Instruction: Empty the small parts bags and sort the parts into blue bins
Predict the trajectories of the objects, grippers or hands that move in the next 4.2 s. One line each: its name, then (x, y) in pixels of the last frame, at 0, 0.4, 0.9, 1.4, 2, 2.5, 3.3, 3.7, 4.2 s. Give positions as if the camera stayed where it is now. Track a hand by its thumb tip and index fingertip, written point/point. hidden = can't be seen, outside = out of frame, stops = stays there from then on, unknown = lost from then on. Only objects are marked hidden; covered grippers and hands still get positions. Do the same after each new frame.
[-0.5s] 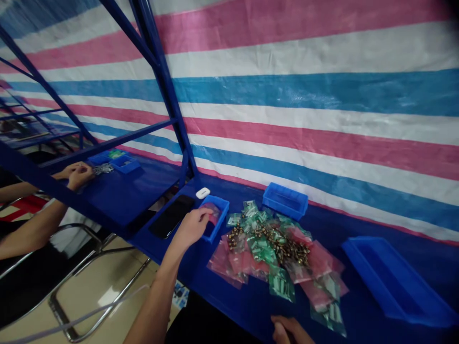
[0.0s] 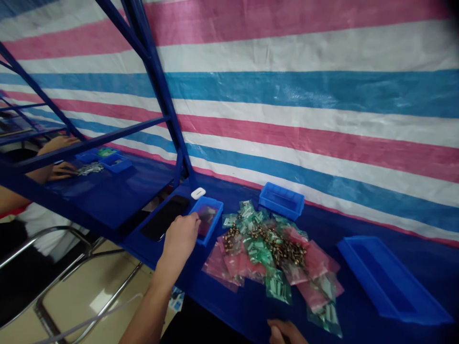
small green parts bag: hidden hidden (248, 215) (260, 211) (275, 229) (376, 250) (368, 259) hidden hidden
pink bag with metal parts: (316, 260) (316, 260) (316, 260) (316, 260) (316, 260) (316, 260) (314, 260) (317, 261) (321, 223)
left hand: (196, 221)/(197, 222) (206, 219)/(209, 219) (204, 240)/(211, 230) (251, 201)/(251, 193) (277, 230)/(270, 234) (246, 199)/(246, 194) (258, 212)/(257, 211) (261, 215)/(260, 214) (276, 224)/(276, 214)

